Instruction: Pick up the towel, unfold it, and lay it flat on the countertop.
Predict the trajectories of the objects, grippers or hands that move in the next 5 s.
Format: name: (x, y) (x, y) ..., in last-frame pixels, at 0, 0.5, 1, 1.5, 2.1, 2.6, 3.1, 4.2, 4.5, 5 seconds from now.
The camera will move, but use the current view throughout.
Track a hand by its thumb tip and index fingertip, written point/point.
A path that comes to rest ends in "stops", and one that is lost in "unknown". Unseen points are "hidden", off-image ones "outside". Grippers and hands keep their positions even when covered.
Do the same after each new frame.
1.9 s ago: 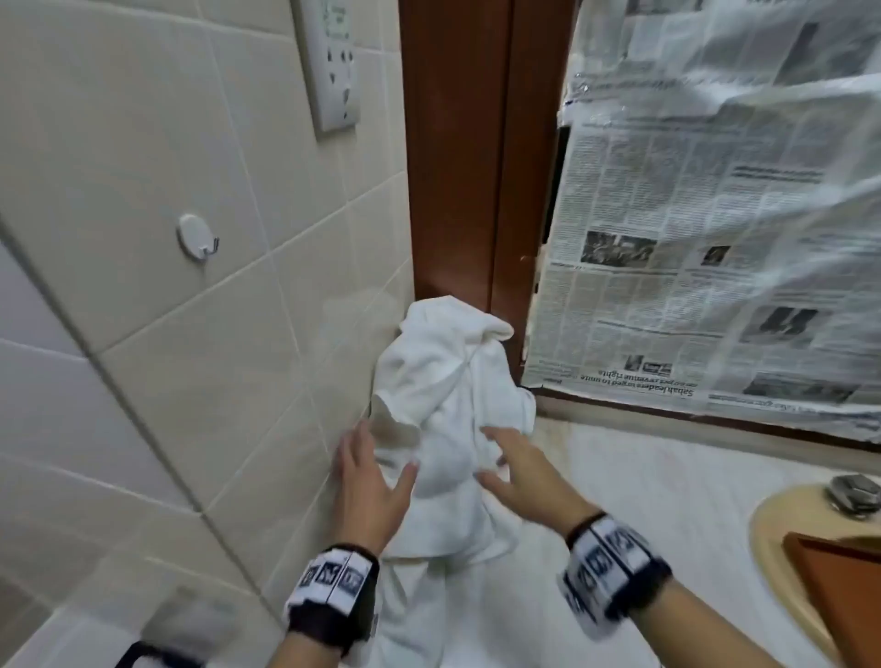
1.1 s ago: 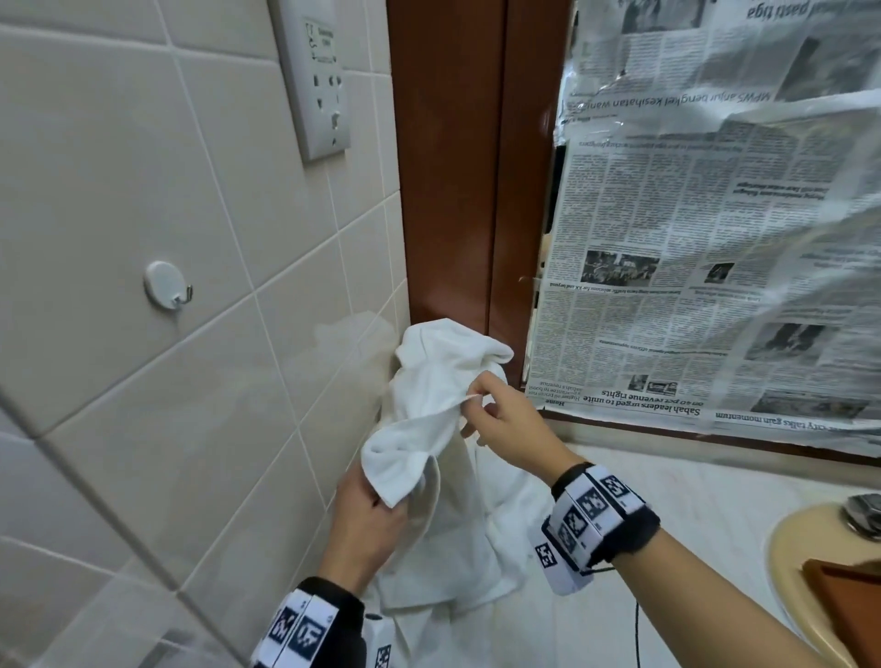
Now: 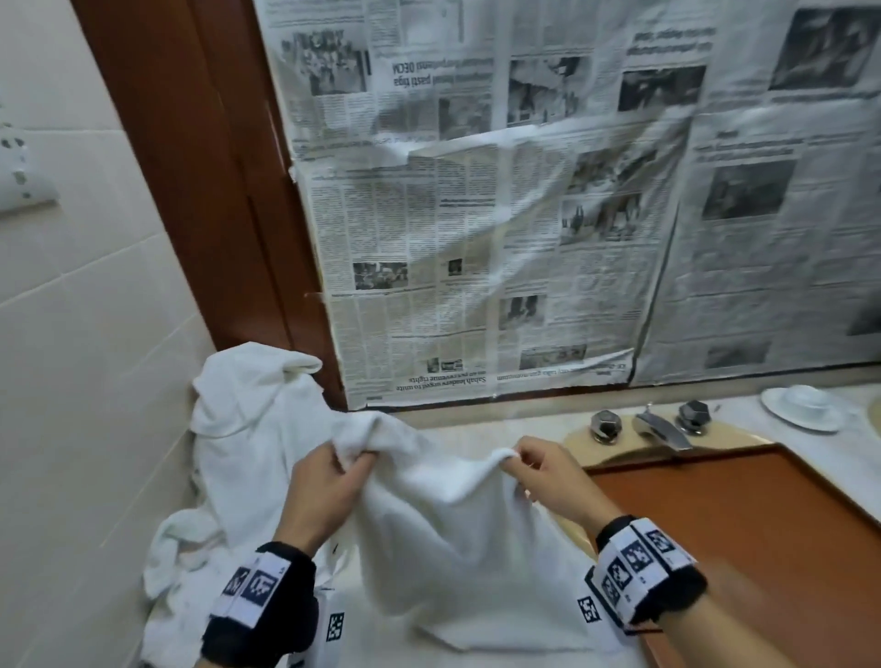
white hand towel: (454, 544) (476, 582) (454, 596) (460, 596) (481, 591) (494, 631) (442, 470) (451, 591) (449, 580) (453, 591)
left hand: (376, 449)/(370, 463) (441, 528)/(433, 518) (394, 531)/(406, 536) (365, 579)/(366, 591) (372, 574)/(379, 573) (446, 625)/(444, 627) (387, 415)/(384, 421) (375, 593)/(368, 606) (378, 563)/(372, 571) (395, 552)/(400, 556)
right hand: (504, 462)/(518, 475) (478, 493)/(479, 500) (450, 520)/(457, 518) (543, 502)/(545, 510) (571, 524)/(586, 537) (546, 591)/(549, 595) (506, 403)/(513, 404) (532, 564)/(534, 564) (505, 540)/(507, 540) (485, 549)/(495, 558)

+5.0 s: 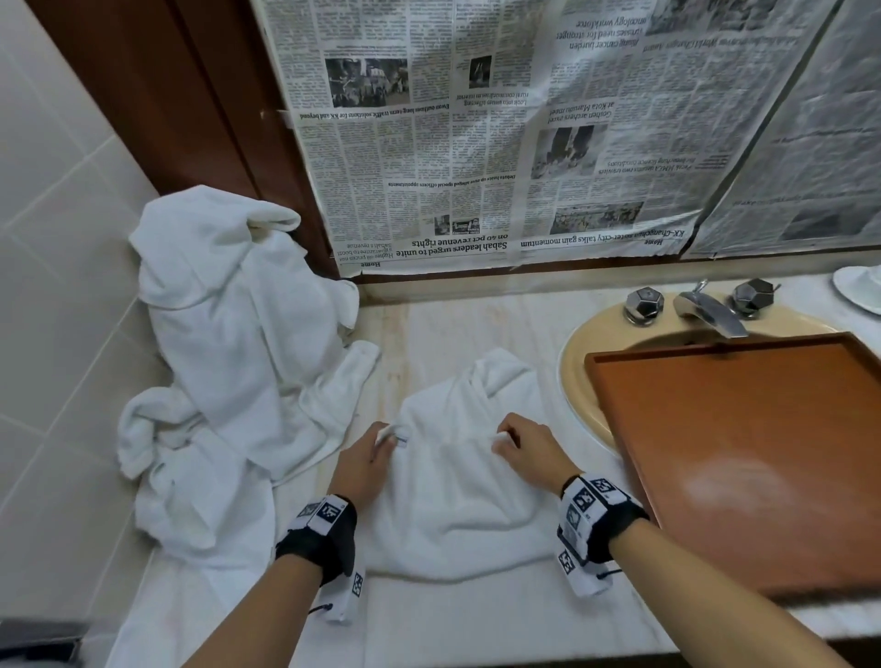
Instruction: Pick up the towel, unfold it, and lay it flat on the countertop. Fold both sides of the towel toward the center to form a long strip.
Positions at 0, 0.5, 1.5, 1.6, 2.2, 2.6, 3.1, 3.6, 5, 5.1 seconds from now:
white hand towel: (458, 475) outside outside outside outside (455, 617) (465, 457) (471, 424) stops
left hand: (396, 436)/(401, 440) (374, 591)/(383, 605) outside outside (264, 541)/(271, 535) (302, 394)/(301, 397) (369, 327)/(367, 336) (376, 317)/(378, 311) (476, 334)/(469, 322) (469, 338)/(464, 325)
right hand: (495, 435)/(505, 444) outside outside outside (690, 516)/(697, 512) (631, 348)/(645, 345) (541, 317)/(547, 317) (533, 301)/(540, 295) (537, 414)/(542, 394) (533, 391)/(538, 382)

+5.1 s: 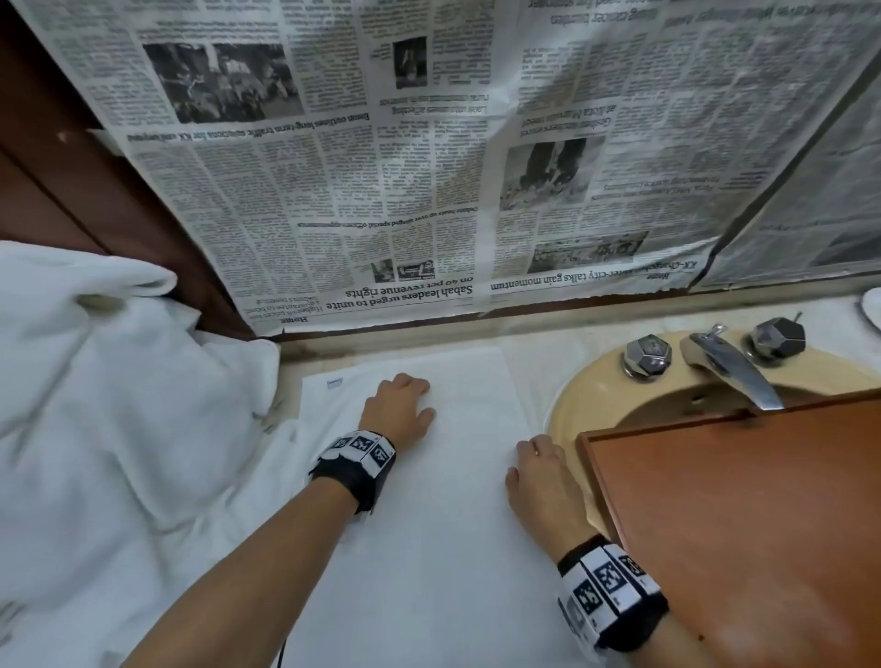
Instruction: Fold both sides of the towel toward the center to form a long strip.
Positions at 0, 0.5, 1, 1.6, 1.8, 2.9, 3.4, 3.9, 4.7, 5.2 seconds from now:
white hand towel: (434, 544) (447, 541) (454, 539) (396, 527) (363, 547) (378, 553) (388, 582) (368, 649) (387, 655) (382, 659)
left hand: (430, 406)/(425, 384) (512, 381)/(486, 374) (506, 378)/(506, 382) (391, 376)/(397, 375) (341, 388)/(351, 384) (346, 468)/(345, 442) (357, 471)/(345, 461) (366, 529)/(342, 557) (317, 580)/(314, 586) (323, 623)/(321, 615)
right hand: (512, 483)/(517, 470) (542, 542)/(541, 515) (542, 486)/(551, 487) (432, 484)/(433, 480) (366, 489)/(362, 475) (409, 521)/(410, 503) (419, 519)/(434, 518) (377, 666)/(398, 660) outside outside/(424, 623)

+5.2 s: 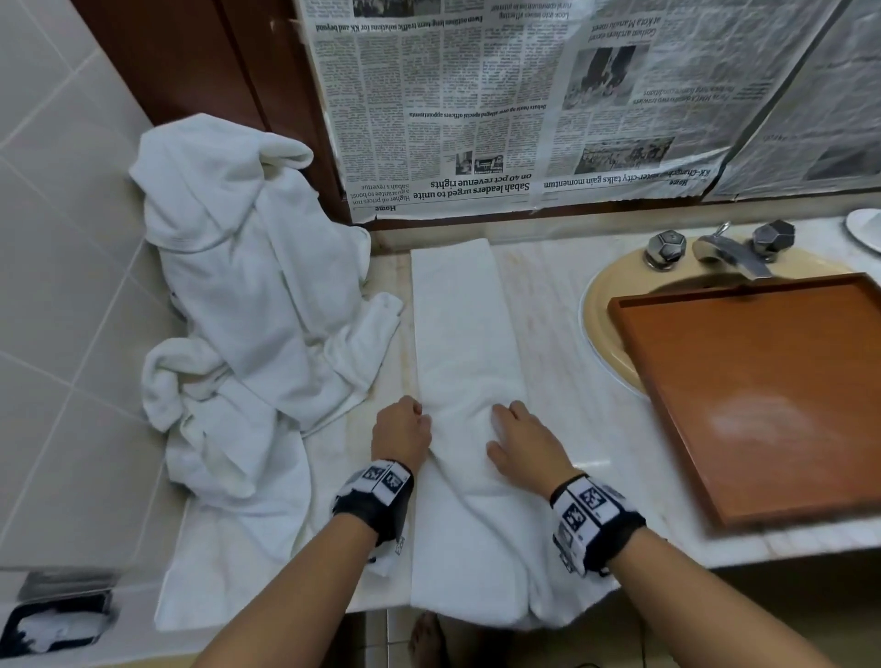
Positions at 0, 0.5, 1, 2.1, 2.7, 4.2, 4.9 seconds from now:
white hand towel: (468, 434) (484, 430) (476, 440) (471, 458) (478, 455) (475, 468) (476, 499)
left hand: (422, 413)/(418, 413) (448, 423)/(432, 435) (433, 449)/(430, 449) (430, 475)/(419, 452) (497, 554)/(497, 520) (437, 649)/(419, 628) outside
right hand: (492, 440)/(496, 418) (523, 484)/(534, 470) (464, 558)/(477, 550) (476, 611)/(484, 631) (538, 631)/(539, 638) (520, 658)/(519, 633) outside

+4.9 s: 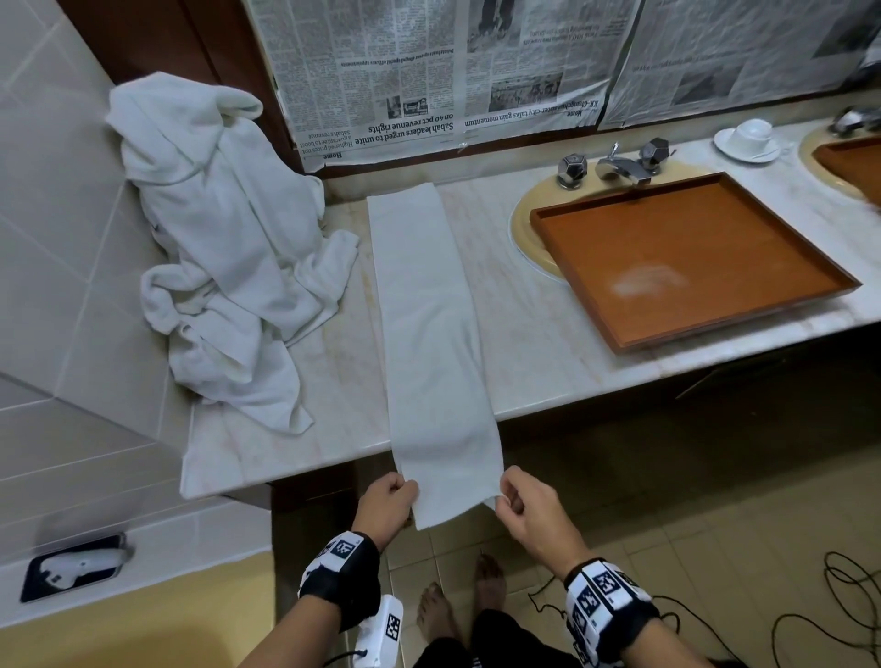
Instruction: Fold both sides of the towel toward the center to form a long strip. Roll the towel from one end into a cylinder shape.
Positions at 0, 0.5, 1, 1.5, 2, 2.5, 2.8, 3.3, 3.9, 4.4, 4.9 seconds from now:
white hand towel: (434, 355) (432, 360) (434, 365) (428, 332) (432, 323) (445, 323) (442, 309) (444, 310) (435, 294) (432, 293) (432, 275)
left hand: (414, 489)/(408, 501) (420, 503)/(412, 509) (420, 481)/(428, 492) (403, 443)/(395, 442) (393, 389)/(390, 384) (423, 367)/(418, 341) (437, 371)/(423, 346) (422, 309)/(414, 288) (425, 328)/(414, 318) (398, 317)/(388, 299) (415, 268)/(395, 247)
right hand: (496, 501)/(502, 505) (493, 504)/(489, 495) (507, 516)/(502, 506) (538, 393)/(532, 392) (481, 369)/(486, 370) (501, 347)/(500, 346) (491, 372)/(483, 357) (478, 319)/(474, 291) (461, 323)/(459, 306) (461, 298)/(455, 290) (449, 259)/(444, 258)

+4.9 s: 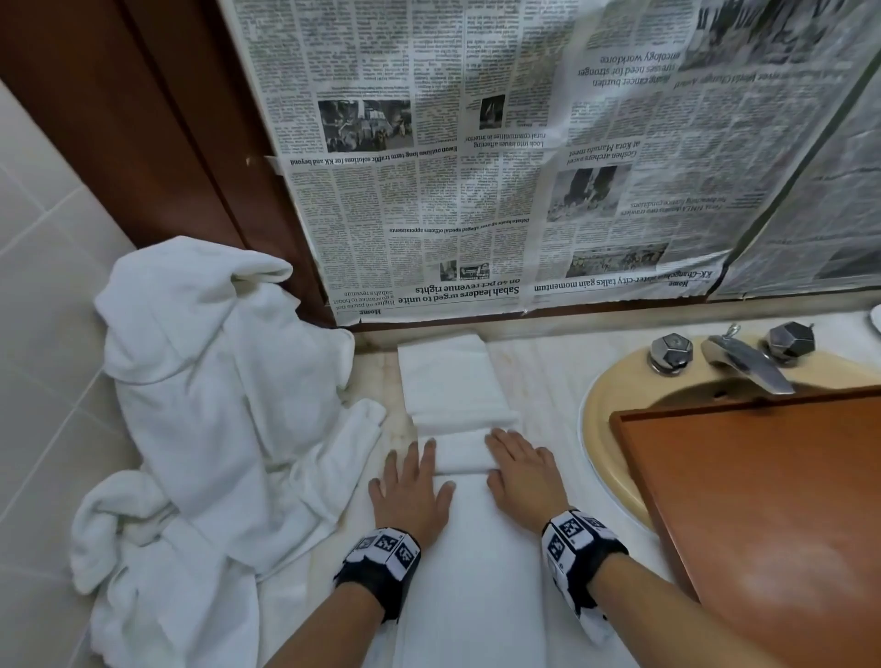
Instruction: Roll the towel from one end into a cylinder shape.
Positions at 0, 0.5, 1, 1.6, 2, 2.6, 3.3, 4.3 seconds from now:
white hand towel: (468, 503) (481, 489) (477, 500) (478, 509) (483, 516) (486, 521) (485, 519) (488, 534)
left hand: (448, 478)/(426, 438) (469, 486)/(450, 441) (441, 523)/(432, 500) (436, 592)/(438, 567) outside/(464, 636) outside outside (452, 662)/(467, 653)
right hand: (494, 475)/(489, 455) (490, 422)/(489, 393) (497, 523)/(499, 491) (517, 612)/(513, 578) outside/(502, 654) outside outside/(524, 667) outside

